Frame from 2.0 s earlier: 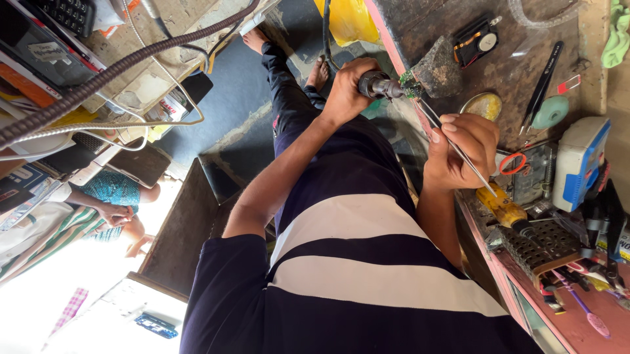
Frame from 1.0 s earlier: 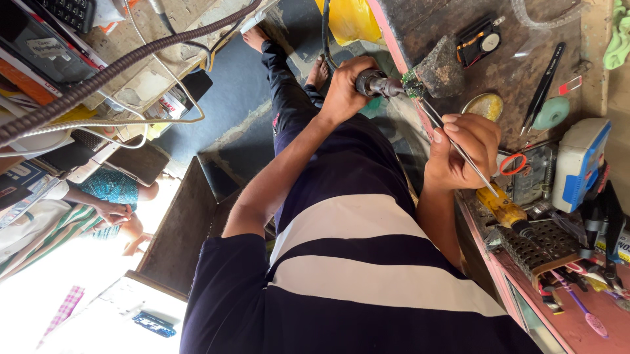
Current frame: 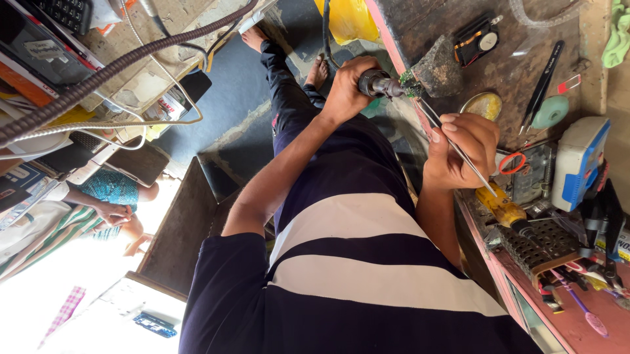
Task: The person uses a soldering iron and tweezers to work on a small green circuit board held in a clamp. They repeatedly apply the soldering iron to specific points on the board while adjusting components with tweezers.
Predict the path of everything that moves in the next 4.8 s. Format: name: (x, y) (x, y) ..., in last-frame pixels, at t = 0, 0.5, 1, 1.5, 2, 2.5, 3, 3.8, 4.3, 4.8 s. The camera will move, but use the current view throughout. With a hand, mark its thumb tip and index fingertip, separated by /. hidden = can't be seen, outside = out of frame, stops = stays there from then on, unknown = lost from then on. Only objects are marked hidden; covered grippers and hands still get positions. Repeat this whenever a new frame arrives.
silver tweezers: (453, 144) (456, 148) (463, 154) (460, 150) (459, 149) (460, 147) (464, 146) (466, 143) (467, 140) (468, 137)
right hand: (435, 128)/(448, 126) (437, 131)/(451, 130) (438, 135)/(455, 135) (439, 127)/(455, 126) (437, 128)/(453, 126) (441, 131)/(457, 127) (445, 129)/(463, 129) (449, 130)/(468, 132) (449, 125)/(467, 127) (452, 124)/(472, 125)

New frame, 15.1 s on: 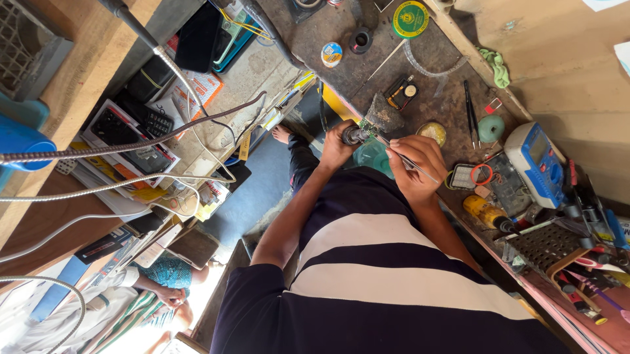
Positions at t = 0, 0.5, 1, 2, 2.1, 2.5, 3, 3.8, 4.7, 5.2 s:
silver tweezers: (406, 157) (406, 158) (406, 157) (407, 156) (407, 157) (407, 158) (405, 157) hidden (409, 158) (422, 109)

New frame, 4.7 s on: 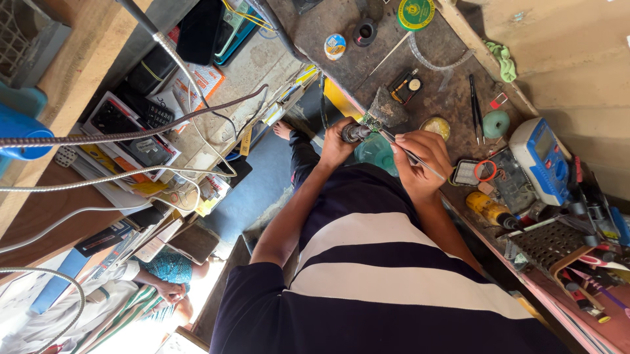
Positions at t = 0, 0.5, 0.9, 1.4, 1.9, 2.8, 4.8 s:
silver tweezers: (411, 154) (425, 105) (388, 72) (383, 66) (382, 65) (368, 50) hidden
right hand: (392, 142)/(401, 139) (403, 97)/(410, 92) (370, 71)/(375, 64) (363, 70)/(369, 59) (362, 70)/(368, 60) (353, 66)/(362, 56) unknown

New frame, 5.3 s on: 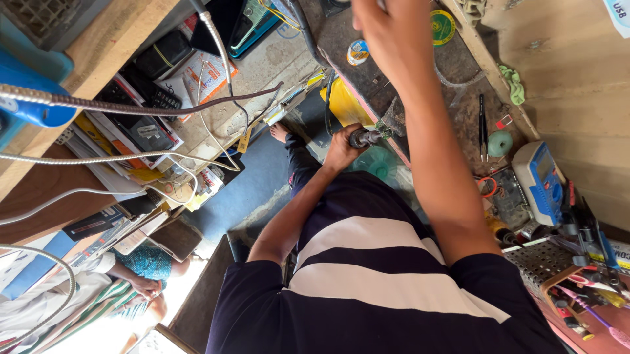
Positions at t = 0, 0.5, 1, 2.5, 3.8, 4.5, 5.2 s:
silver tweezers: hidden (444, 152) (428, 143) (427, 127) (421, 162) stops
right hand: (377, 5)/(369, 15) (451, 159)/(446, 146) (415, 137)/(419, 130) (417, 124)/(422, 114) (412, 156)/(418, 150) stops

